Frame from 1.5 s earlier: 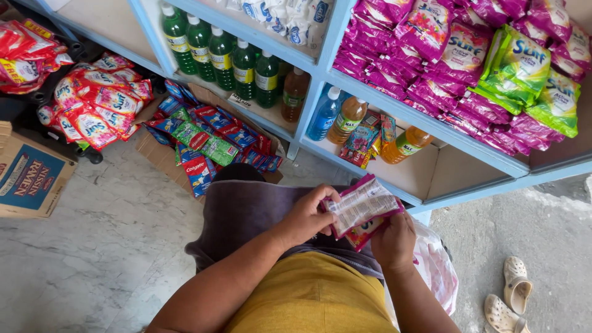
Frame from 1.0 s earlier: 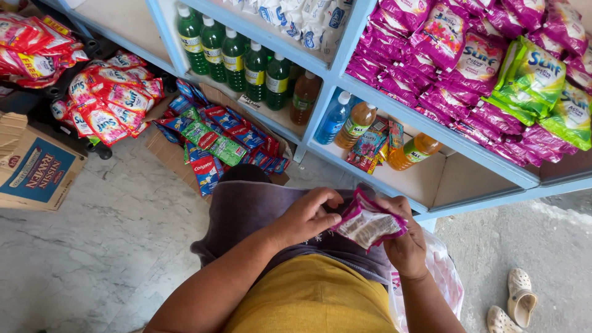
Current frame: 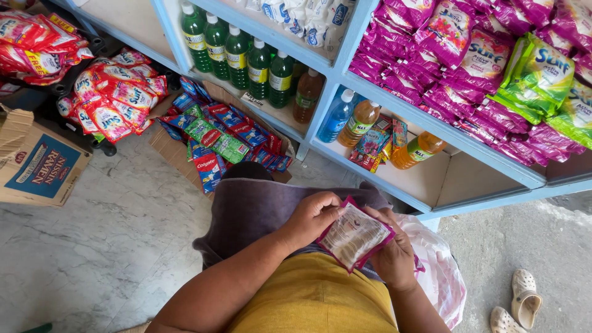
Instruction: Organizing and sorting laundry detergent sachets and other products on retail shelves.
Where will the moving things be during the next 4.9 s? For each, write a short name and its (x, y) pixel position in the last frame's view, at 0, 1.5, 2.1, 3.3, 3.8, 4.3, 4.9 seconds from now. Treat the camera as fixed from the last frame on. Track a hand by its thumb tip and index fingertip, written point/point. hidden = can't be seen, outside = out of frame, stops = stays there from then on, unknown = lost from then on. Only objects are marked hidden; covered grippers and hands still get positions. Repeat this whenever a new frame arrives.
magenta Surf sachet strip: (353, 235) (353, 235) (361, 229) (376, 216) (388, 224) (385, 225) (381, 222)
left hand: (343, 212)/(338, 212) (338, 235)/(347, 220) (350, 239)/(357, 213) (370, 229)/(367, 214) (370, 236)/(370, 213) (368, 248)/(375, 235) (365, 250)/(372, 239)
right hand: (381, 228)/(368, 210) (370, 246)/(376, 228) (381, 236)/(382, 219) (380, 236)/(384, 218) (392, 249)/(403, 230) (400, 242)/(397, 224) (374, 223)/(374, 202)

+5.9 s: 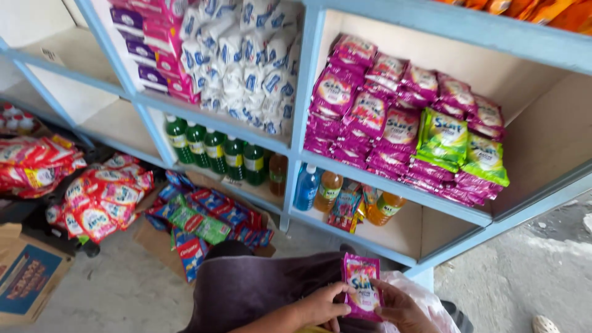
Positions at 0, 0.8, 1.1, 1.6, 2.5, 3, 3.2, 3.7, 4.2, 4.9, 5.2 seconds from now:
magenta Surf sachet strip: (362, 287) (394, 224) (428, 141) (425, 104) (413, 100) (412, 100) (411, 107) hidden hidden hidden hidden
magenta Surf sachet strip: hidden hidden hidden hidden hidden hidden hidden outside outside outside (414, 326)
left hand: (348, 311)/(355, 294) (362, 236)/(371, 221) (381, 163)/(392, 144) (384, 130)/(394, 114) (385, 119)/(397, 111) (371, 135)/(395, 111) (370, 149)/(390, 127) (291, 243)/(298, 236) (293, 264)/(299, 258) (294, 267)/(300, 262) (302, 264)/(309, 258)
right hand: (378, 312)/(369, 282) (386, 245)/(387, 210) (407, 171)/(413, 129) (410, 137)/(415, 99) (411, 132)/(408, 116) (410, 130)/(403, 120) (411, 139)/(405, 125) outside/(416, 330) outside (403, 332)/outside (430, 326)/(431, 325)

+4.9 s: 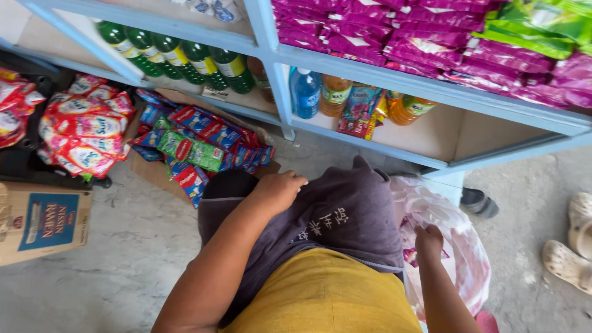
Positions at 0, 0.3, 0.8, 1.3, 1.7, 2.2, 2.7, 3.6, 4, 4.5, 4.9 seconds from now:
magenta Surf sachet strip: (418, 240) (430, 235) (399, 233) (326, 231) (331, 205) (344, 207) (333, 197) (345, 203) (344, 202) (347, 207) (343, 209)
left hand: (296, 191)/(303, 184) (304, 190)/(311, 182) (318, 224)/(332, 200) (310, 231)/(321, 198) (273, 203)/(270, 176) (264, 183)/(256, 164) (265, 182)/(252, 168) (316, 196)/(304, 182) (313, 197)/(300, 182) (317, 206)/(308, 189) (312, 208)/(305, 187)
right hand: (417, 227)/(417, 231) (448, 234)/(448, 233) (437, 274)/(435, 273) (347, 255)/(337, 249) (397, 252)/(388, 219) (457, 245)/(448, 244) (423, 219)/(418, 216) (361, 209)/(373, 201) (348, 221)/(351, 204) (360, 207)/(360, 188) (359, 219)/(354, 200)

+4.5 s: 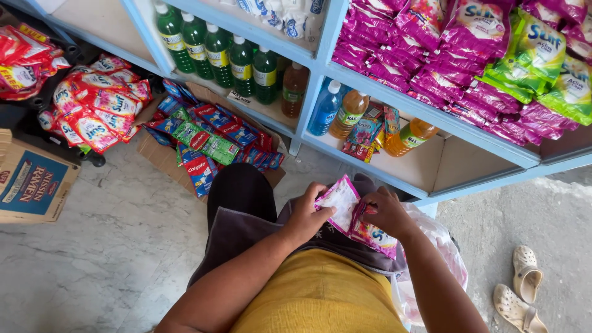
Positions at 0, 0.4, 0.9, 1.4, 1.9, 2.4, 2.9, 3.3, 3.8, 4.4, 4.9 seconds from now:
magenta Surf sachet strip: (356, 216) (356, 215) (335, 212) (363, 212) (376, 212) (377, 212) (379, 209) (376, 194) (375, 214) (387, 180) (444, 53)
left hand: (333, 209)/(328, 193) (334, 207)/(329, 189) (317, 207)/(320, 183) (323, 207)/(341, 198) (363, 227)/(361, 215) (351, 217)/(355, 205) (363, 212)/(362, 206) (359, 200)/(357, 188) (357, 226)/(355, 205) (364, 194)/(372, 168) (396, 84)/(421, 36)
right hand: (364, 220)/(365, 203) (366, 227)/(362, 211) (360, 238)/(365, 221) (387, 190)/(399, 195) (405, 204)/(403, 200) (383, 231)/(386, 223) (387, 218)/(382, 212) (391, 202)/(386, 198) (387, 234)/(380, 226) (389, 203)/(387, 188) (432, 95)/(438, 83)

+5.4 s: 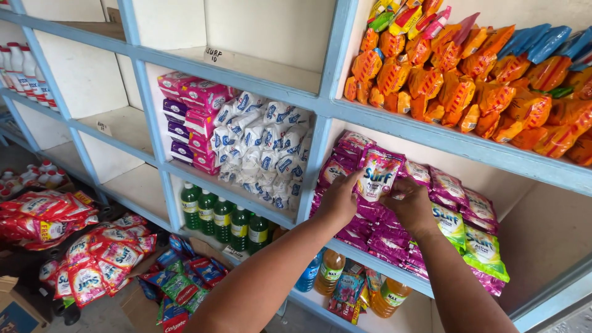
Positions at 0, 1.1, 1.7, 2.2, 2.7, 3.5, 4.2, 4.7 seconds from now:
magenta Surf sachet strip: (377, 176) (371, 187) (366, 185) (368, 185) (373, 196) stops
left hand: (353, 196)/(363, 168) (347, 201)/(356, 184) (351, 200)/(356, 190) (345, 208)/(355, 191) (311, 262)/(324, 248) outside outside outside
right hand: (381, 201)/(384, 192) (373, 208)/(375, 198) (371, 204)/(367, 192) (367, 206)/(364, 188) (373, 289)/(370, 277) outside outside outside

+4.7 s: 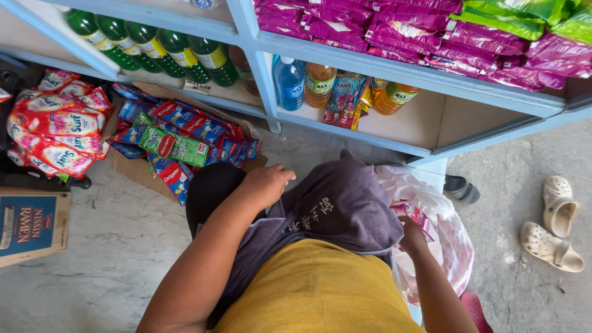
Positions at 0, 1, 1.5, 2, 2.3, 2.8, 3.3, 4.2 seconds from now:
magenta Surf sachet strip: (412, 220) (348, 229) (357, 222) (363, 219) (367, 226) (366, 201) (359, 204) (321, 200)
left hand: (283, 184)/(291, 179) (290, 197)/(296, 185) (315, 209)/(315, 182) (316, 210)/(317, 189) (302, 205)/(309, 193) (281, 186)/(281, 169) (286, 189)/(288, 170) (283, 193)/(285, 172)
right hand: (391, 227)/(400, 221) (390, 243)/(378, 224) (413, 237)/(418, 226) (403, 223)/(395, 218) (441, 237)/(436, 212) (459, 213)/(455, 205) (434, 213)/(437, 197) (348, 200)/(341, 184)

